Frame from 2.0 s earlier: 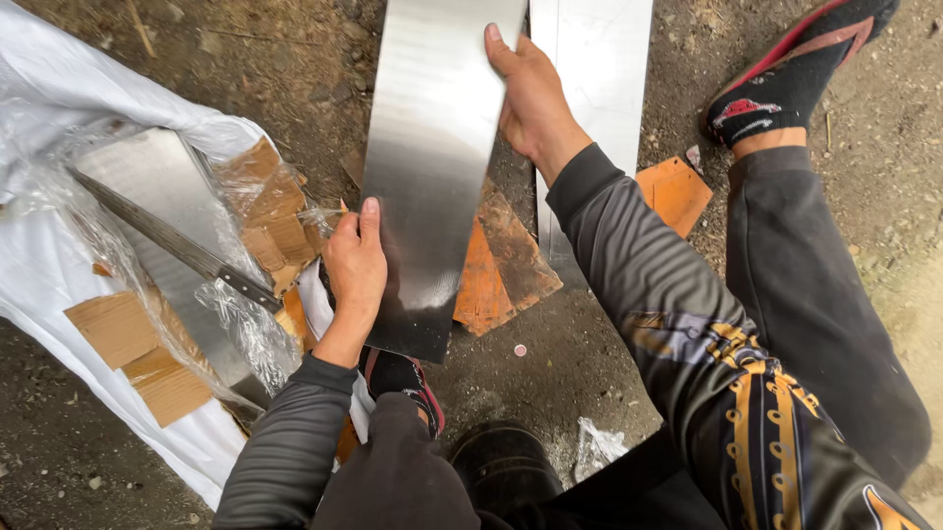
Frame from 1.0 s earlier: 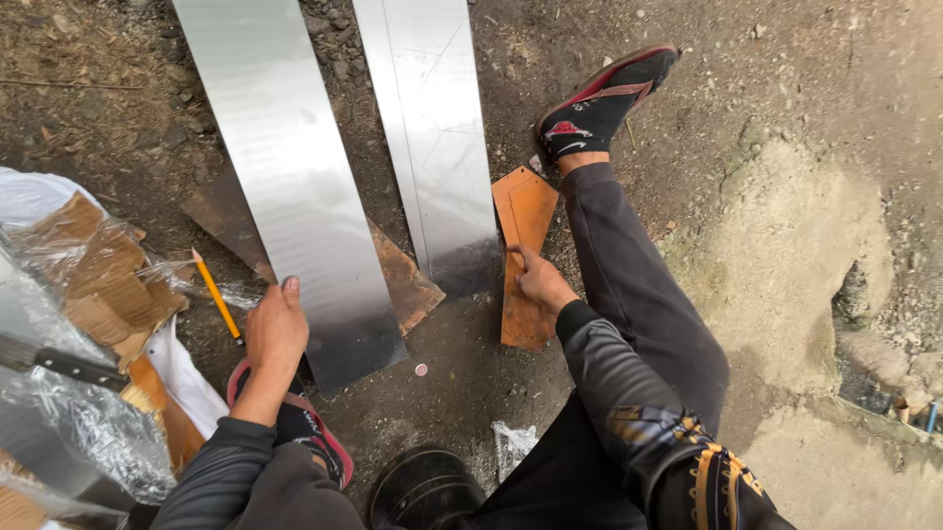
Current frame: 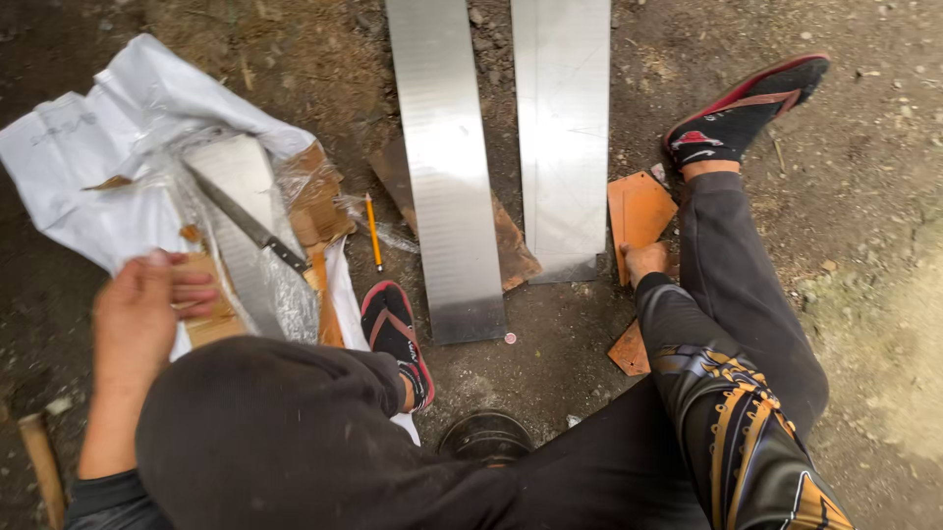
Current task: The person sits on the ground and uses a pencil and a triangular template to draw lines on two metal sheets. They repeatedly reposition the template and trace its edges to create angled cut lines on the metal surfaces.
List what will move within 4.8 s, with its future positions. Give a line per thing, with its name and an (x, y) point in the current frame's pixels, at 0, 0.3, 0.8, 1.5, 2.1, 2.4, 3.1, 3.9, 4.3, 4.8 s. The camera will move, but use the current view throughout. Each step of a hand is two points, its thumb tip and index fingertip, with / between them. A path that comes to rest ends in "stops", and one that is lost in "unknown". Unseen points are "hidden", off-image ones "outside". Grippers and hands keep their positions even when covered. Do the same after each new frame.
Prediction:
orange kite-shaped template: (645, 211) (660, 196) (487, 267) (487, 229) (473, 259) (485, 279) (466, 270) (451, 269) stops
yellow pencil: (373, 233) (373, 233) (389, 207) (480, 253) (529, 274) (521, 278) (488, 241) (483, 240) stops
left hand: (157, 257)/(184, 266) (146, 136)/(170, 141) (394, 232)/(392, 232) (474, 270)/(468, 259) (440, 262)/(432, 271) (452, 284)/(445, 289) (462, 289)/(458, 284) stops
right hand: (619, 239)/(637, 246) (630, 214)/(647, 212) (503, 245)/(490, 239) (505, 283)/(489, 238) (525, 282)/(539, 289) (520, 286)/(532, 288) (488, 265)/(498, 239) (483, 261)/(492, 235) (482, 256)/(491, 231) (484, 256)/(493, 228)

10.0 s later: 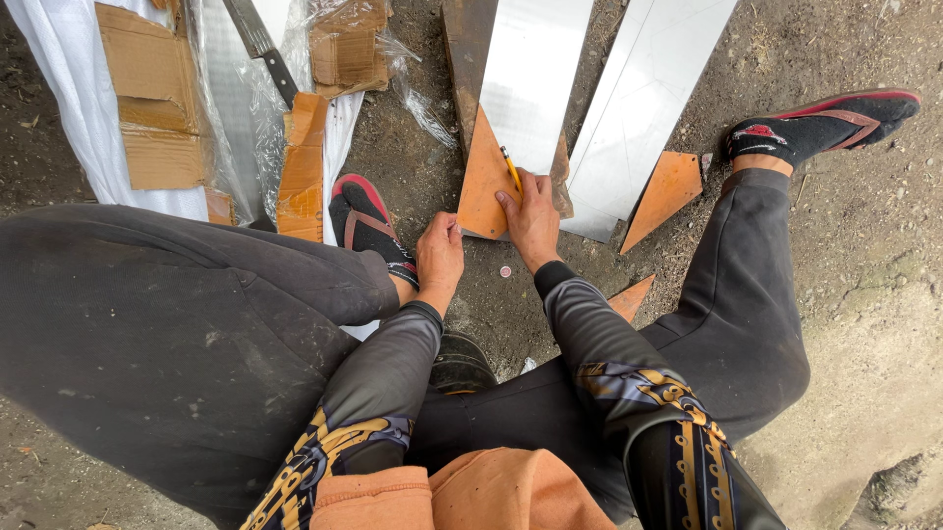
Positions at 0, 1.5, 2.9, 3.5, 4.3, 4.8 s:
yellow pencil: (511, 171) (526, 166) (538, 229) (524, 256) (485, 287) (494, 279)
left hand: (457, 225)/(452, 218) (487, 183)/(475, 140) (473, 182)/(471, 138) stops
right hand: (499, 193)/(518, 169) (507, 176)/(522, 172) (521, 217)/(533, 215) (519, 245)/(525, 241) (477, 276)/(484, 273) (485, 272)/(494, 269)

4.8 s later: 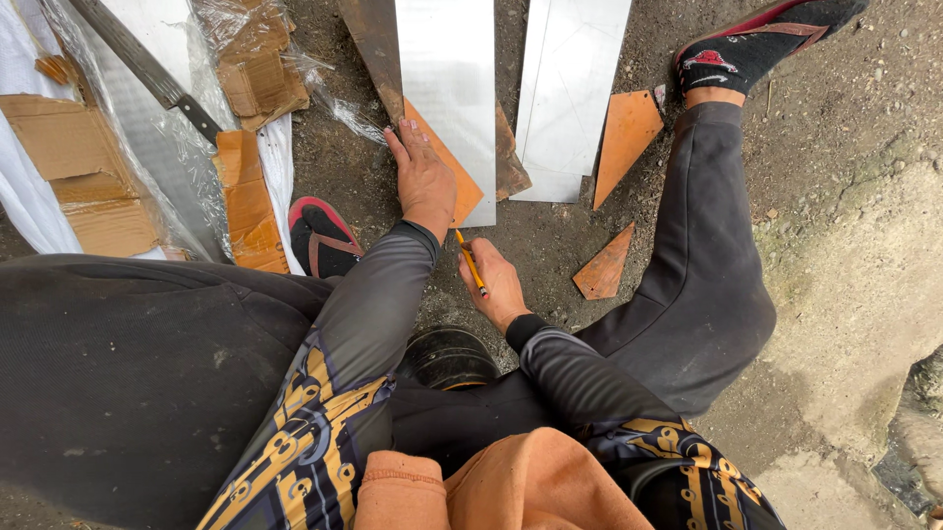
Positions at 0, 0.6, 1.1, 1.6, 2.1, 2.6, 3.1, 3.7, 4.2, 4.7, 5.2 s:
orange kite-shaped template: (451, 174) (449, 175) (445, 175) (437, 186) (469, 136) (464, 166) (461, 150) (468, 131) stops
yellow pencil: (471, 264) (463, 262) (434, 269) (500, 243) (523, 234) (497, 199) (498, 217) (505, 197) stops
left hand: (434, 171)/(422, 132) (433, 172)/(420, 133) (427, 169)/(416, 129) (439, 216)/(387, 174) (437, 153)/(441, 142) (451, 208)/(459, 168) (472, 212)/(456, 157) (467, 193)/(459, 150) (478, 210)/(455, 154) stops
right hand: (460, 259)/(470, 253) (451, 258)/(458, 250) (434, 273)/(434, 265) (486, 230)/(483, 229) (526, 197)/(499, 219) (486, 206)/(502, 204) (487, 208)/(483, 233) (493, 201)/(509, 203) (493, 203)/(503, 206) stops

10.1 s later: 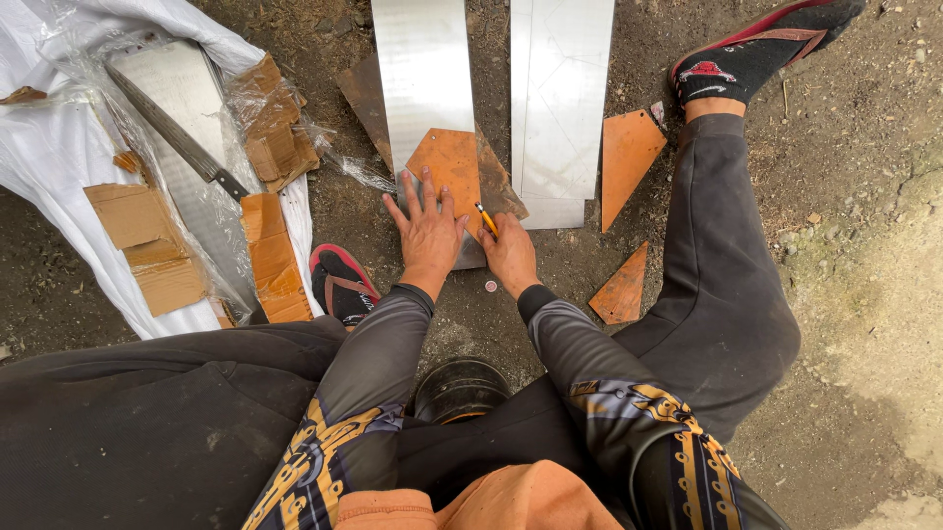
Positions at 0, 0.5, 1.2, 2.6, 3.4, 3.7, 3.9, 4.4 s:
orange kite-shaped template: (449, 168) (442, 170) (442, 189) (442, 172) (445, 169) stops
yellow pencil: (488, 221) (519, 177) (399, 128) (455, 107) (513, 165) (487, 266) (480, 269) (478, 277)
left hand: (464, 221)/(443, 189) (449, 206)/(440, 196) (451, 207)/(441, 197) (451, 210)/(442, 197) (451, 204)/(443, 195) (457, 195)/(448, 187) stops
right hand: (480, 232)/(495, 232) (520, 153)/(504, 161) (382, 139)/(401, 141) (432, 111)/(449, 113) (495, 166)/(510, 161) (480, 270)/(491, 262) (470, 271)/(482, 263) (474, 283)/(479, 273)

